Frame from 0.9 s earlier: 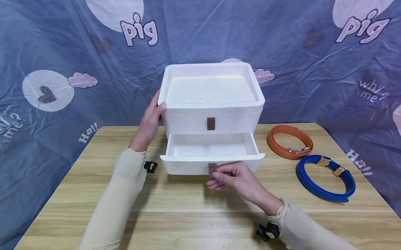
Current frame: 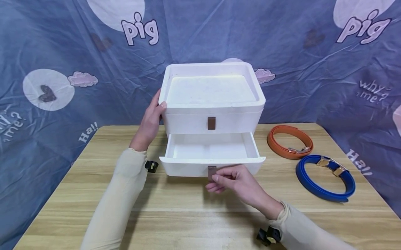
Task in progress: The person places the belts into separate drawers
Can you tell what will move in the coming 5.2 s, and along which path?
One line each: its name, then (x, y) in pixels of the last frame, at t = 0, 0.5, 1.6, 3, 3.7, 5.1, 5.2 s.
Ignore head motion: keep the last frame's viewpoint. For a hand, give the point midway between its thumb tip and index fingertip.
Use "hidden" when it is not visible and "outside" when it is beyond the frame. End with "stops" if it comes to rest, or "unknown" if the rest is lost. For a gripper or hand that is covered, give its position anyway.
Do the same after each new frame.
right hand: (214, 182) (215, 183) (215, 185) (216, 188) (215, 189) (217, 190) (220, 191)

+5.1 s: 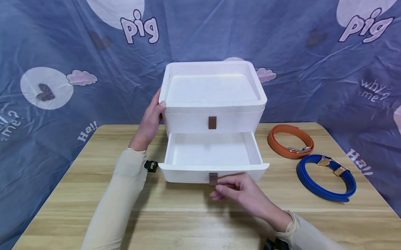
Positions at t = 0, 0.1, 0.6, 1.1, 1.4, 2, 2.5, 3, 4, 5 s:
coiled blue belt: (326, 178) (326, 178) (326, 178) (326, 178) (326, 178) (326, 178) (324, 176) (324, 176) (328, 171) (330, 157)
right hand: (218, 190) (221, 192) (253, 198) (283, 178) (302, 170) (315, 178) (314, 185) (315, 186) (332, 179) (339, 172)

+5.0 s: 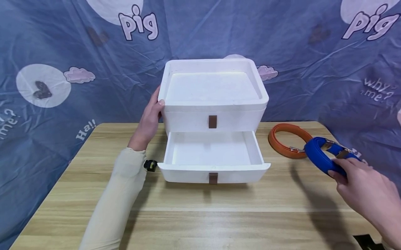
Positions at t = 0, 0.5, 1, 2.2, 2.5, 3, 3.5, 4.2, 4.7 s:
coiled blue belt: (333, 158) (331, 155) (331, 152) (312, 143) (307, 142) (302, 142) (296, 142) (280, 149) (272, 149)
right hand: (341, 173) (340, 168) (341, 163) (323, 159) (314, 156) (313, 159) (309, 160) (293, 167) (285, 170)

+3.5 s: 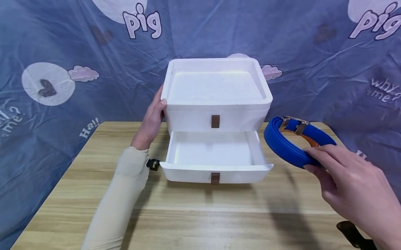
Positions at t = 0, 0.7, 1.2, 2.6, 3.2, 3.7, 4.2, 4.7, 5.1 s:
coiled blue belt: (301, 143) (285, 150) (276, 149) (245, 152) (238, 153) (234, 154) (229, 153) (226, 150) (224, 148)
right hand: (314, 161) (297, 169) (290, 171) (259, 170) (254, 169) (250, 168) (245, 163) (239, 158) (235, 156)

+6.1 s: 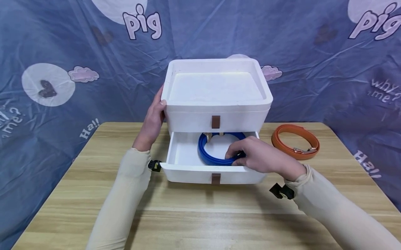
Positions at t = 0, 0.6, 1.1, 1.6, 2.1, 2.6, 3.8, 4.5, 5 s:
right hand: (234, 165) (234, 166) (230, 162) (229, 155) (230, 182) (225, 192) (219, 186) (219, 183) (220, 180)

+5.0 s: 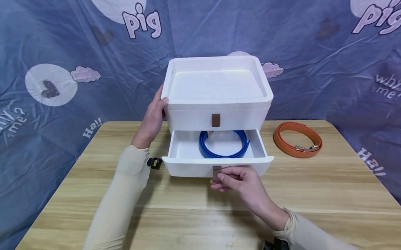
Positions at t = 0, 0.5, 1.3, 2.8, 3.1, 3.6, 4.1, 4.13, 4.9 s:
white lower drawer with brown pull tab: (217, 154) (217, 153) (216, 150) (215, 146) (216, 145) (215, 144) stops
coiled blue belt: (224, 142) (223, 141) (223, 139) (222, 136) stops
right hand: (220, 178) (220, 176) (219, 172) (219, 164) (219, 163) (219, 162) (219, 160) (219, 161) (219, 157)

